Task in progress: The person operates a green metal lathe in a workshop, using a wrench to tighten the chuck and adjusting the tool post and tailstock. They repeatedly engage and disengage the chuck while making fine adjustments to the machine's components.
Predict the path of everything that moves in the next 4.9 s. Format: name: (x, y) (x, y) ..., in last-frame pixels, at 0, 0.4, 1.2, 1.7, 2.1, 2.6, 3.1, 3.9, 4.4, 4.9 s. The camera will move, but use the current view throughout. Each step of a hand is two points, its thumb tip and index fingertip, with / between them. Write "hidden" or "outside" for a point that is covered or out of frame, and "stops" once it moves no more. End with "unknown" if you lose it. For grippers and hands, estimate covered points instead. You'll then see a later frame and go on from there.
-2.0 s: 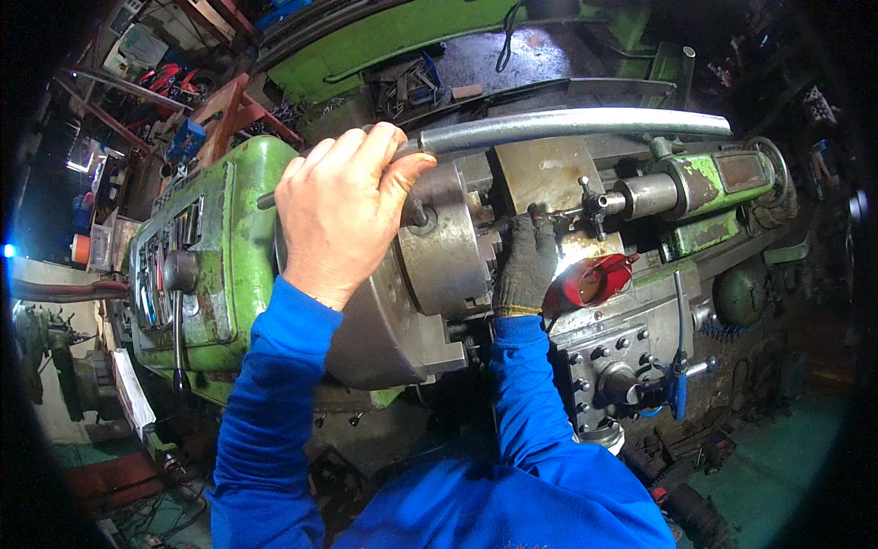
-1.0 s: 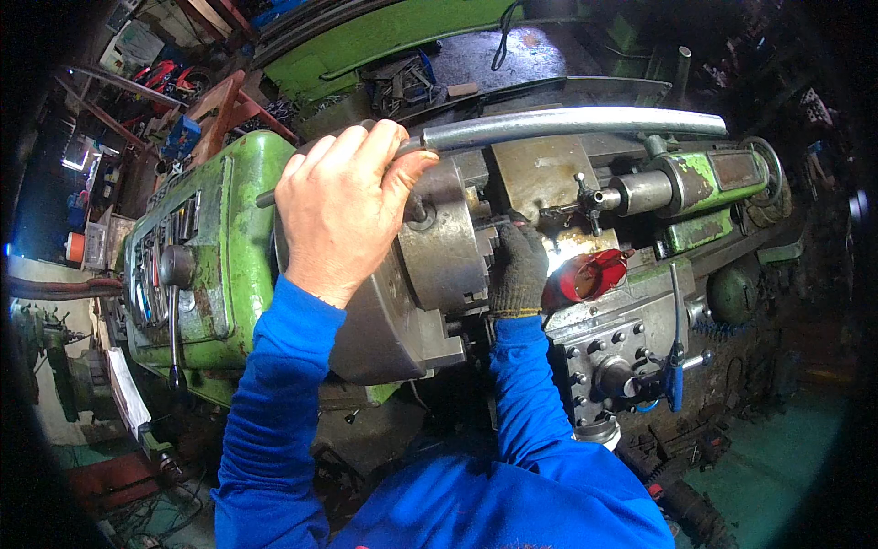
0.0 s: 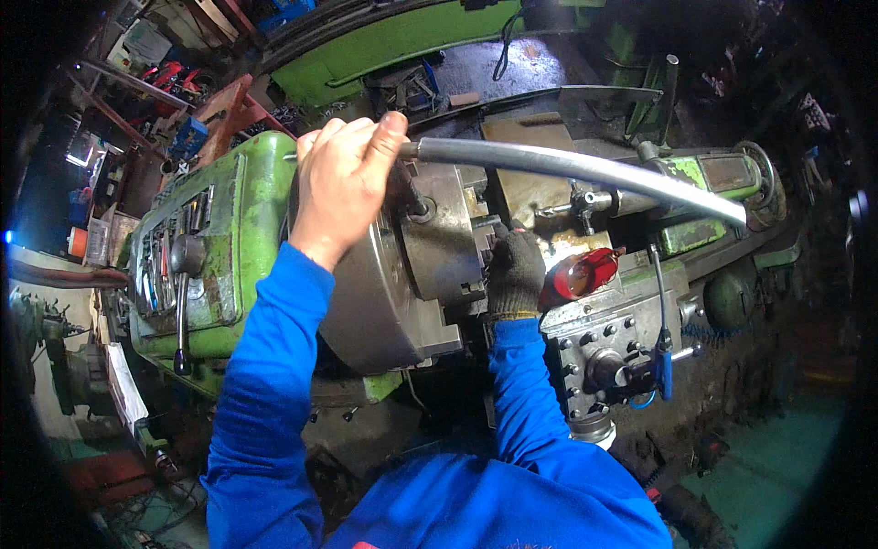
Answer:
chuck key with long steel pipe handle: (528, 158) (442, 230) (466, 91) (499, 118) (502, 122) (530, 130) (510, 150) (439, 68) (421, 69) (441, 79)
left hand: (408, 125)/(396, 145) (374, 115)/(364, 69) (404, 182)/(367, 144) (447, 140)/(415, 145) (442, 143)/(416, 127) (459, 139)/(438, 122) (452, 149)/(443, 123) (405, 128)/(378, 136) (411, 132)/(401, 123) (419, 133)/(402, 122)
right hand: (498, 244)/(500, 228) (511, 263)/(512, 255) (553, 256)/(590, 200) (548, 99)/(588, 75) (612, 156)/(662, 148) (657, 183)/(710, 189) (638, 265)/(695, 268) (746, 157)/(764, 128) (745, 236)/(767, 196) (618, 276)/(623, 158)

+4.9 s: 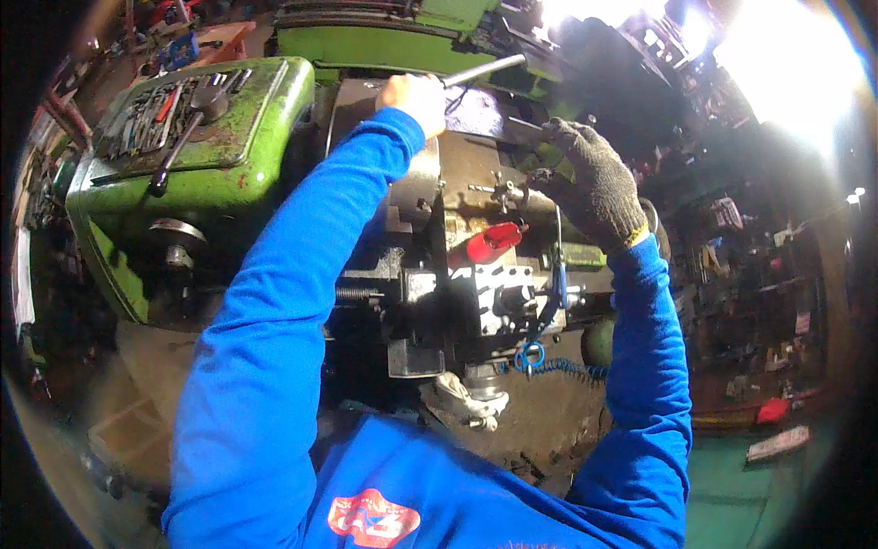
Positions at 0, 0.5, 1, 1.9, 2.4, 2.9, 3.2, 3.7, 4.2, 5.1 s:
chuck key with long steel pipe handle: (460, 78) (443, 81) (416, 77) (414, 75) (424, 75) (440, 77) (428, 19) (182, 302) (193, 373) (480, 93)
left hand: (431, 102)/(421, 93) (408, 109)/(392, 96) (379, 102)/(352, 105) (375, 94)/(353, 89) (373, 92)/(353, 88) (407, 95)/(378, 98) (401, 53)/(371, 68) (255, 333)/(265, 342) (233, 390)/(244, 390) (445, 102)/(428, 93)
right hand: (541, 178)/(553, 124) (515, 91)/(521, 53) (481, 71)/(489, 56) (485, 75)/(495, 65) (505, 79)/(512, 67) (571, 231)/(573, 217) (555, 244)/(573, 237) (566, 239)/(573, 235) (571, 236)/(578, 236) (537, 112)/(549, 103)

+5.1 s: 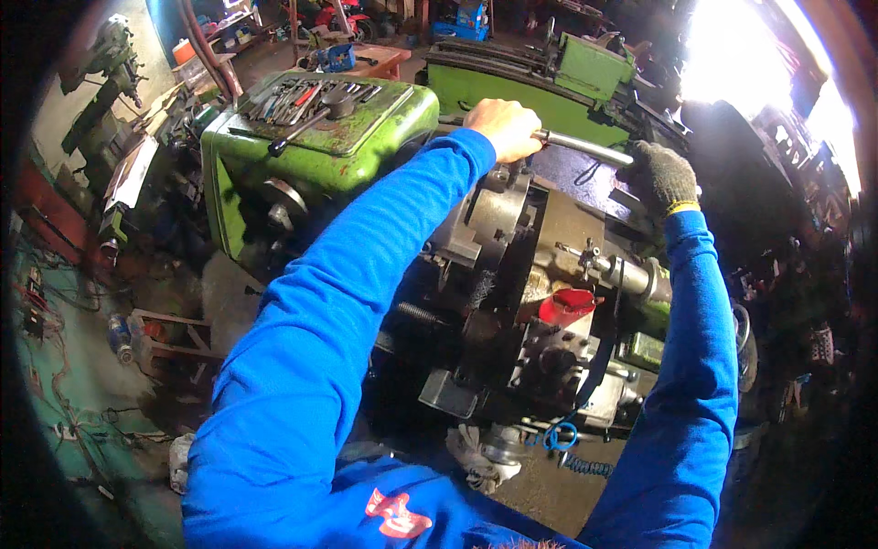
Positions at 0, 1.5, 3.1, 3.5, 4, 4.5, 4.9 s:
chuck key with long steel pipe handle: (569, 141) (571, 173) (579, 195) (578, 154) (282, 191) (260, 315) (301, 308)
left hand: (534, 145)/(523, 136) (540, 155)/(535, 149) (540, 162)/(558, 153) (530, 132)/(537, 123) (279, 278)/(272, 266) (299, 320)/(293, 320) (324, 317)/(314, 318)
right hand: (624, 168)/(639, 161) (621, 248)/(638, 258) (594, 252)/(623, 292) (657, 252)/(683, 237) (632, 334)/(647, 324) (643, 333)/(647, 335) (646, 345)/(654, 350)

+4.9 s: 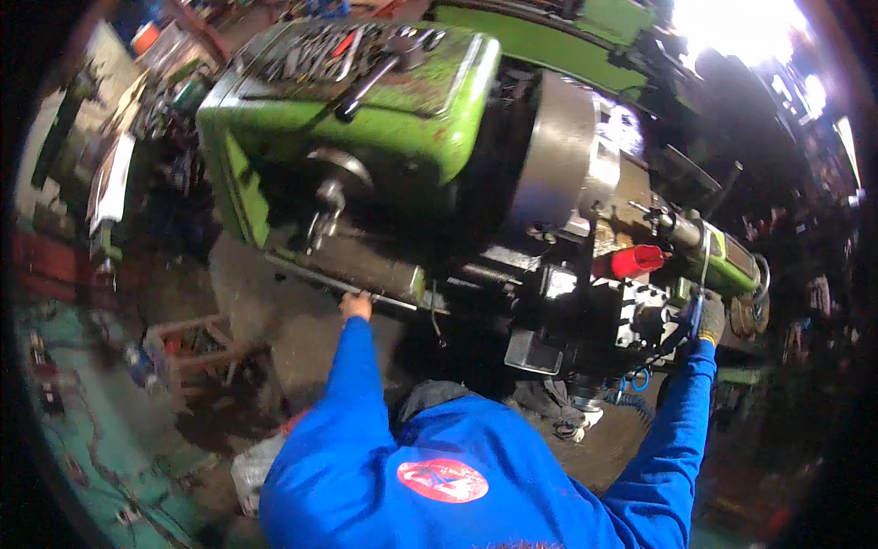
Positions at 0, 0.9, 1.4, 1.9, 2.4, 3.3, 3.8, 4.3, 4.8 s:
steel gear lever with black knob: (373, 78) (373, 78) (375, 76) (441, 94) (434, 87) stops
thin bent spindle start lever: (435, 324) (435, 324) (435, 324) (435, 324) (426, 309) (430, 294) hidden hidden hidden
left hand: (367, 290)/(353, 292) (326, 260)/(317, 261) (345, 85)/(320, 95) (406, 116)/(371, 102) (434, 319)/(424, 327) (425, 294)/(417, 297) (416, 354)/(408, 356) (390, 432)/(380, 423) (411, 472)/(404, 473)
right hand: (697, 293)/(701, 297) (696, 297)/(698, 301) (693, 280)/(691, 285) (687, 282)/(683, 285) (691, 283)/(691, 286) (694, 273)/(692, 277) (693, 268)/(695, 268) (696, 321)/(703, 305) (622, 448)/(624, 446)

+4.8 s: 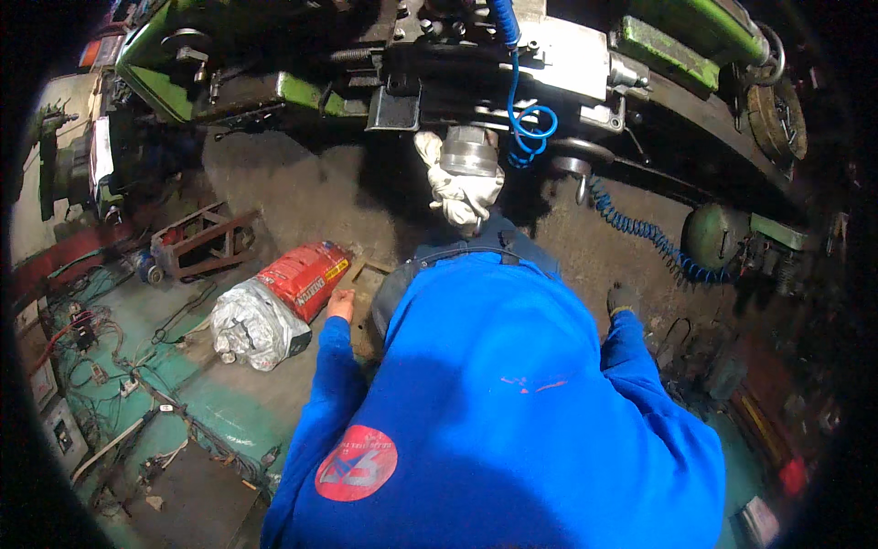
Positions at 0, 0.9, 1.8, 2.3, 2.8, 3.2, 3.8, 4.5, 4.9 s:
left hand: (352, 289)/(351, 292) (401, 325)/(402, 329) (444, 345)/(447, 348) (448, 332)/(448, 335) (438, 330)/(436, 330) (446, 335)/(445, 336) (445, 331)/(443, 333) (456, 329)/(453, 331) (453, 327)/(453, 327)
right hand: (615, 280)/(620, 279) outside outside outside outside outside outside outside outside

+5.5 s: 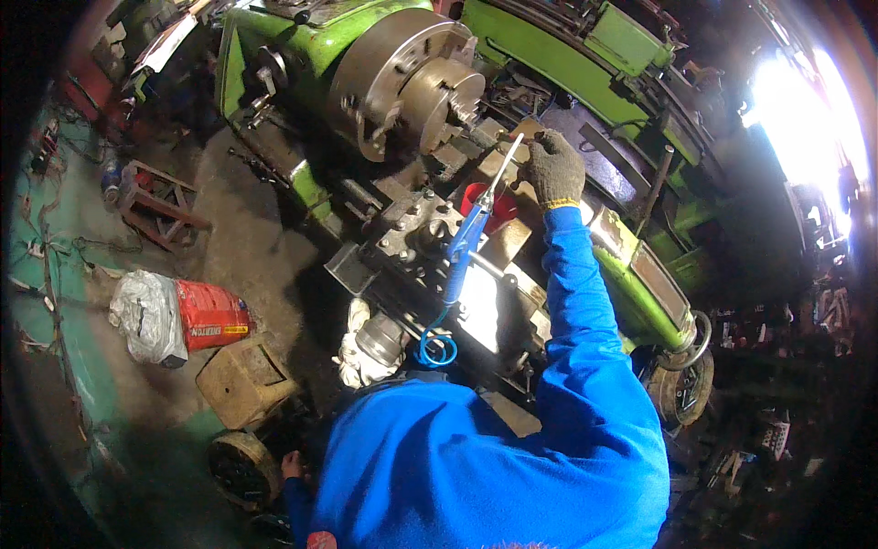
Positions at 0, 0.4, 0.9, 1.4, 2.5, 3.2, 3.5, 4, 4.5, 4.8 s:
small thin oil brush: (516, 140) (505, 140) (514, 139) (522, 139) (514, 139) (503, 138) (511, 139) (526, 136) (481, 128) (482, 127)
left hand: (297, 447)/(297, 447) (306, 454)/(306, 455) (300, 448)/(299, 450) (301, 466)/(301, 465) (293, 471)/(294, 472) (299, 457)/(301, 459) (290, 445)/(291, 446) (303, 459)/(302, 459) (272, 437)/(273, 438) (282, 446)/(281, 448)
right hand: (536, 144)/(541, 137) (523, 146)/(526, 139) (525, 160)/(533, 160) (544, 128)/(543, 124) (539, 118)/(541, 120) (517, 136)/(520, 132) (528, 130)/(529, 135) (544, 136)/(543, 132) (499, 128)/(497, 126) (498, 127)/(499, 126)

